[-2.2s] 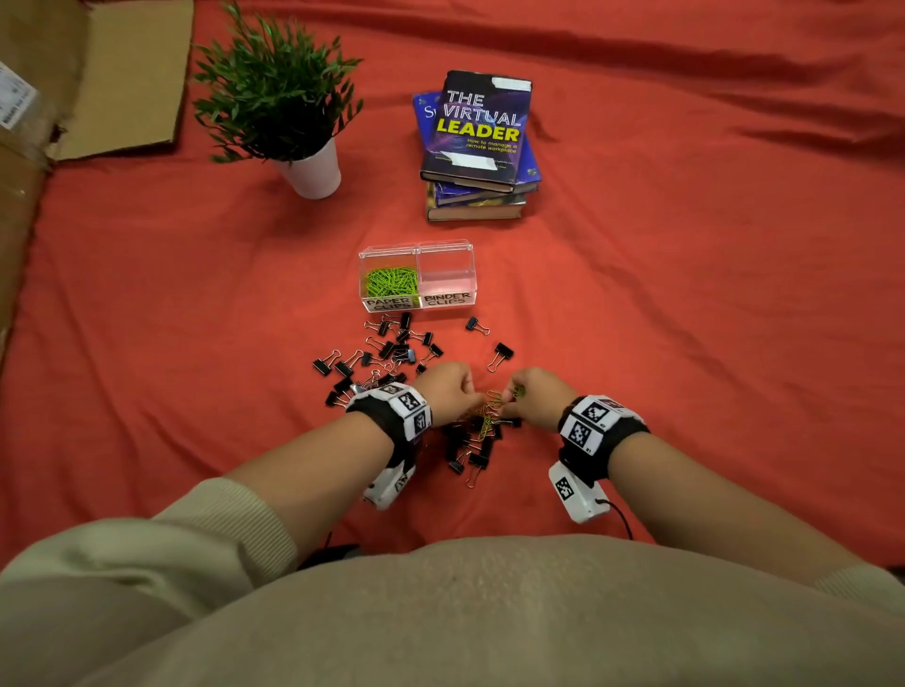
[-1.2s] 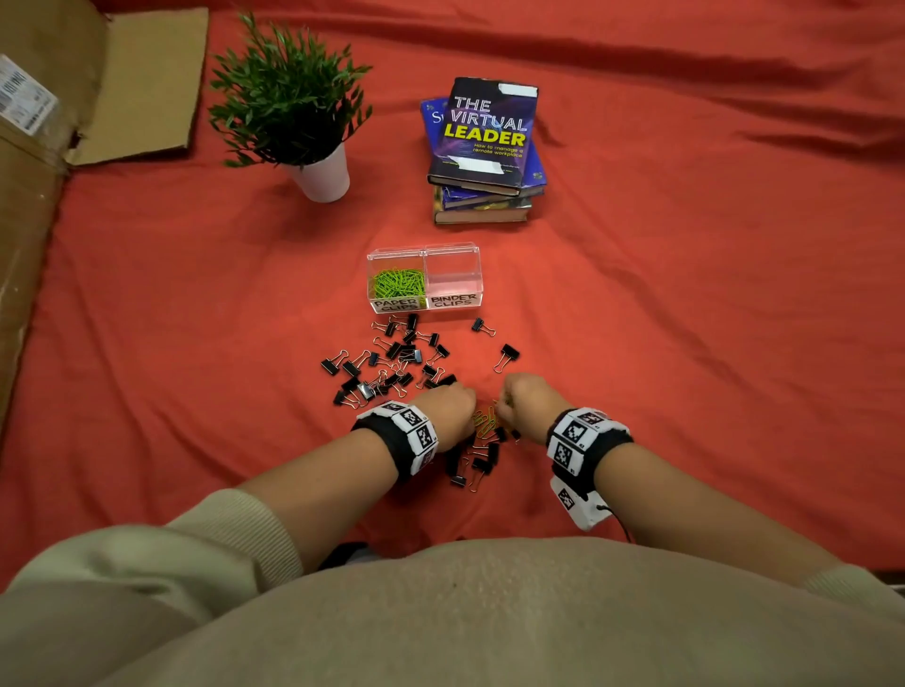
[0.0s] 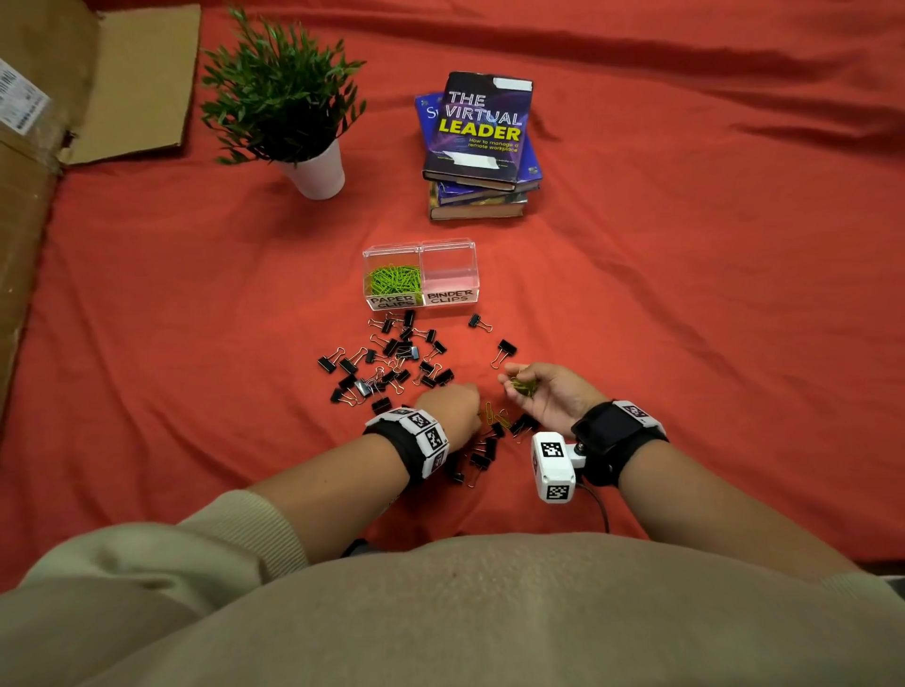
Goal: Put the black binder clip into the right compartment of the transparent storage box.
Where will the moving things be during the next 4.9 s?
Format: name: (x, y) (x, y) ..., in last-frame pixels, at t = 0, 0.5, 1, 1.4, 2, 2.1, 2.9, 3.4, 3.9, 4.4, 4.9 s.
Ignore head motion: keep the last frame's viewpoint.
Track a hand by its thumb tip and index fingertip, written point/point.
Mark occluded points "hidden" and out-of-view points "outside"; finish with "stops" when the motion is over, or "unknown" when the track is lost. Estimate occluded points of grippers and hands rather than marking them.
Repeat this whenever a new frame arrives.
bunch of green paper clips: (525, 385) (514, 392) (519, 398) (518, 393) (515, 386) (502, 388) (483, 363) (389, 264) hidden hidden hidden
left hand: (473, 413)/(467, 402) (465, 369)/(461, 370) (484, 378)/(483, 395) (493, 405)/(475, 403) (477, 395)/(468, 397) (455, 368)/(447, 380) (396, 275)/(407, 274) (396, 371)/(408, 353) (413, 357)/(406, 337) (402, 346)/(403, 337) (364, 337)/(361, 342)
right hand: (517, 378)/(506, 370) (492, 404)/(502, 409) (512, 411)/(512, 408) (505, 423)/(508, 424) (507, 375)/(497, 372) (492, 376)/(485, 379) (467, 374)/(466, 373) (396, 269)/(385, 268) (464, 345)/(467, 358) (459, 376)/(468, 378) (393, 291)/(390, 287)

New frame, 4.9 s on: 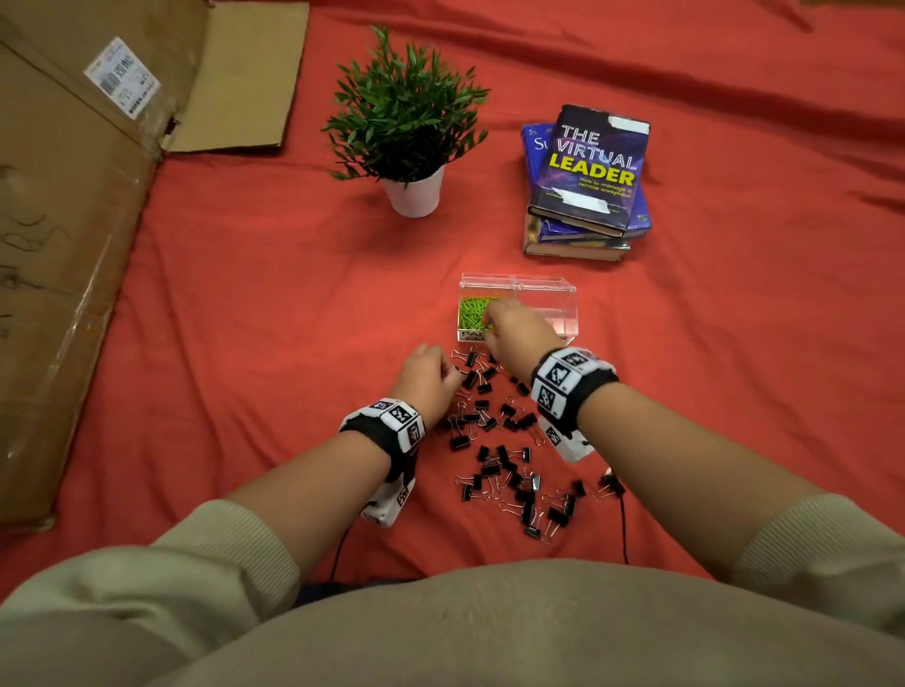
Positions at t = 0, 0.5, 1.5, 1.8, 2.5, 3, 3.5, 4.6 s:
left hand: (452, 371)/(449, 375) (477, 380)/(472, 377) (482, 396)/(480, 383) (486, 397)/(484, 387) (560, 310)/(558, 300) (520, 366)/(525, 363) (497, 401)/(491, 391) (505, 406)/(505, 404)
right hand: (492, 330)/(487, 323) (510, 395)/(496, 378) (552, 312)/(553, 301) (546, 400)/(554, 361) (540, 420)/(540, 416) (563, 339)/(565, 331) (556, 385)/(548, 377) (589, 411)/(590, 407)

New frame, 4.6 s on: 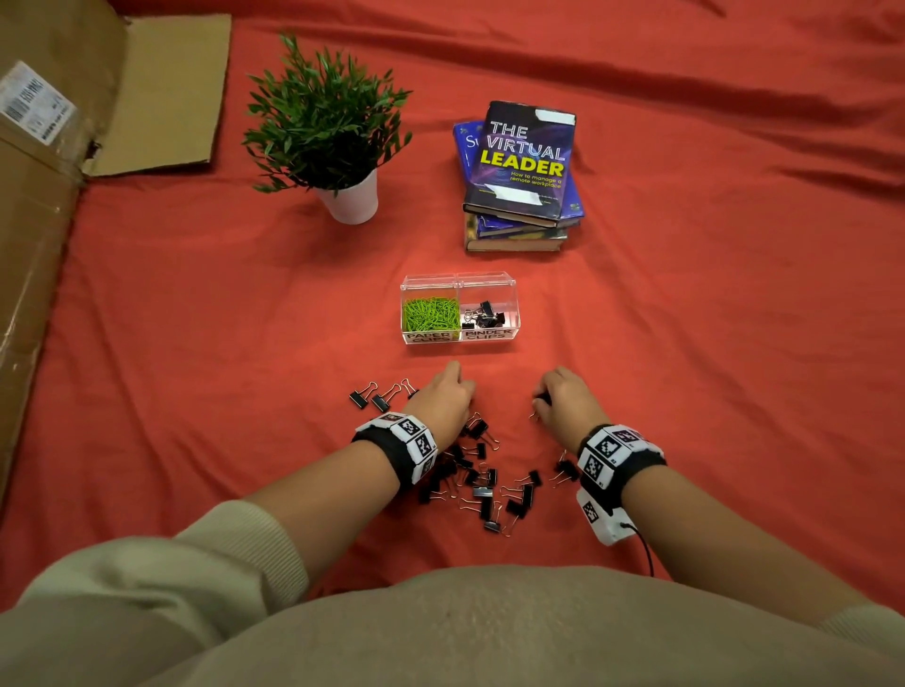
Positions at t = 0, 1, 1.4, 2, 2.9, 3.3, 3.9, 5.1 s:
black binder clip: (542, 398) (515, 304) (486, 312) hidden hidden hidden hidden hidden
black binder clip: hidden hidden hidden hidden (491, 422) (486, 413) (497, 401) hidden
left hand: (456, 405)/(457, 402) (472, 326)/(478, 314) (435, 420)/(458, 396) (432, 406)/(440, 401) (418, 422)/(418, 416) (417, 412)/(424, 397) (427, 418)/(438, 411) (477, 320)/(482, 298)
right hand: (539, 401)/(540, 397) (512, 323)/(512, 307) (490, 323)/(482, 303) (469, 427)/(469, 413) (489, 432)/(488, 422) (492, 388)/(481, 383) (496, 407)/(492, 401) (477, 458)/(480, 445)

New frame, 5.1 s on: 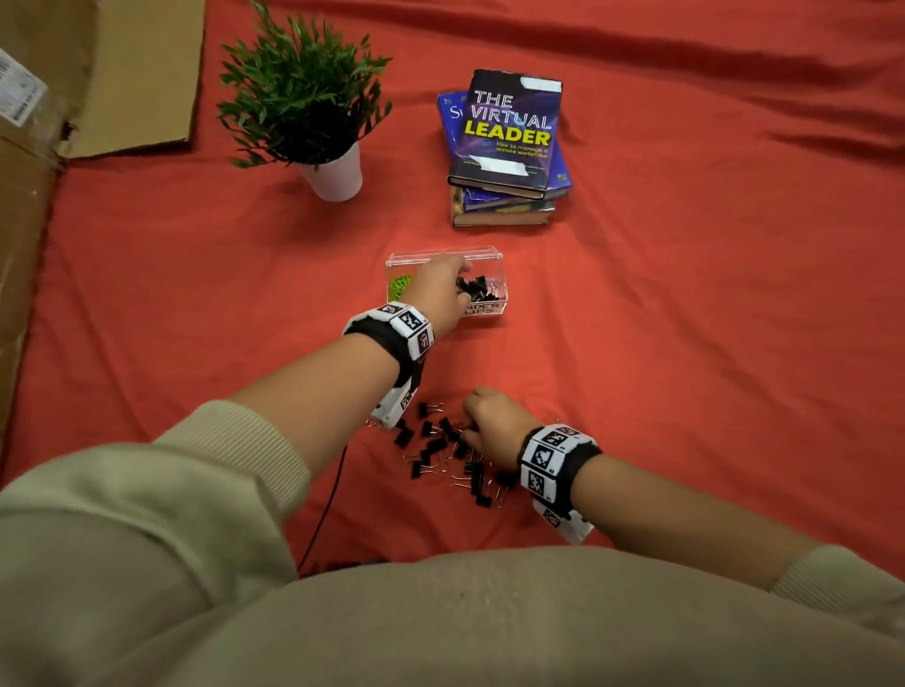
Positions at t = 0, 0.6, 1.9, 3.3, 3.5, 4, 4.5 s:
bunch of black binder clips: hidden hidden hidden hidden (547, 435) (527, 447) (538, 362)
left hand: (464, 294)/(469, 272) (419, 432)/(420, 419) (424, 421)/(424, 405) (491, 391)/(491, 385) (476, 459)/(473, 440) (491, 457)/(496, 434) (485, 435)/(486, 425)
right hand: (467, 431)/(471, 419) (475, 423)/(454, 409) (469, 432)/(462, 428) (558, 449)/(544, 431) (552, 447)/(538, 435) (530, 458)/(525, 448) (530, 382)/(533, 373)

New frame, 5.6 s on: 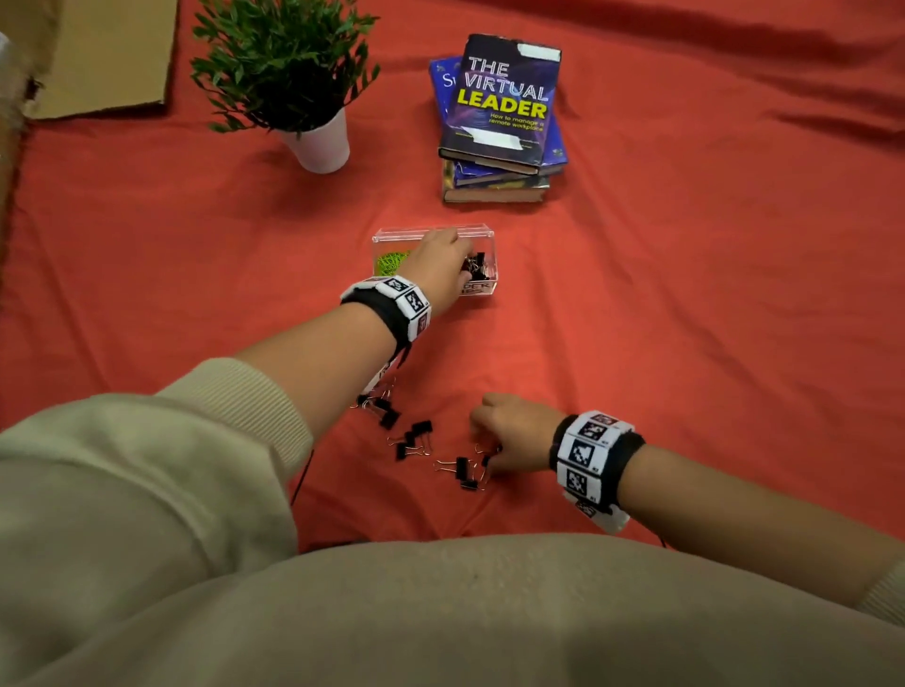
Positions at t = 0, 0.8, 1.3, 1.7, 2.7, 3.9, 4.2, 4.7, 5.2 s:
bunch of black binder clips: hidden (489, 430) (496, 429) (485, 423) (486, 331) hidden hidden hidden hidden
bunch of black binder clips: hidden (422, 439) (422, 406) (421, 411) (408, 393) (468, 262) hidden hidden hidden
black binder clip: (470, 484) (470, 484) (470, 484) (470, 484) (470, 484) (473, 467) (475, 462) (463, 263) hidden
left hand: (465, 274)/(465, 255) (414, 450)/(428, 423) (428, 422)/(423, 396) (426, 436)/(416, 401) (409, 417)/(408, 410) (463, 260)/(465, 254) (433, 288)/(448, 263) (386, 404)/(386, 390) (358, 365)/(364, 351)
right hand: (491, 458)/(481, 431) (490, 438)/(482, 426) (493, 436)/(484, 423) (476, 436)/(466, 433) (466, 354)/(472, 343) (479, 473)/(465, 467) (478, 461)/(470, 459) (466, 276)/(469, 266) (413, 302)/(403, 287)

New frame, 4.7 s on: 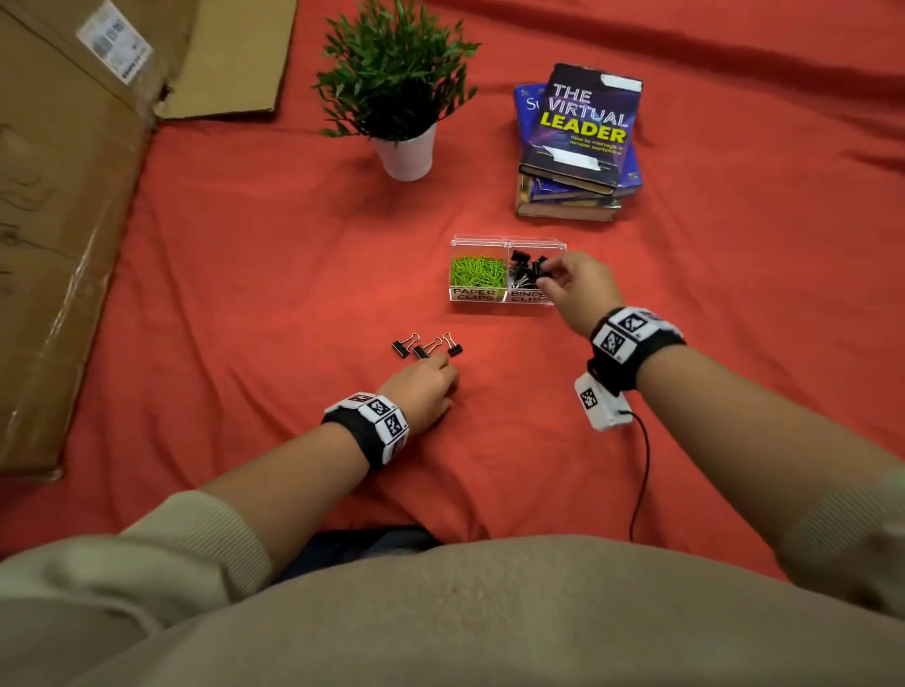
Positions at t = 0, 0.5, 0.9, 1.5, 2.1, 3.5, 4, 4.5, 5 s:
black binder clip: (421, 353) (412, 348) (405, 345) (415, 344) (427, 329) hidden hidden hidden hidden
small black binder clip: (454, 348) (454, 348) (429, 360) (466, 335) hidden hidden hidden hidden hidden
black binder clip: (434, 418) (434, 418) (434, 418) (434, 418) (434, 418) (434, 418) (434, 418) (433, 423) (458, 367)
black binder clip: hidden hidden hidden hidden hidden hidden (410, 374) (407, 366) (406, 393)
left hand: (448, 398)/(449, 384) (429, 357)/(434, 344) (384, 342)/(396, 333) (408, 348)/(405, 337) (434, 332)/(432, 316) (504, 298)/(518, 281) (418, 390)/(417, 363) (407, 371)/(402, 369) (401, 396)/(419, 372)
right hand: (541, 282)/(543, 274) (487, 303)/(479, 288) (434, 366)/(431, 349) (474, 344)/(478, 344) (484, 330)/(473, 319) (550, 266)/(538, 251) (457, 361)/(456, 353) (436, 422)/(423, 418) (448, 378)/(448, 369)

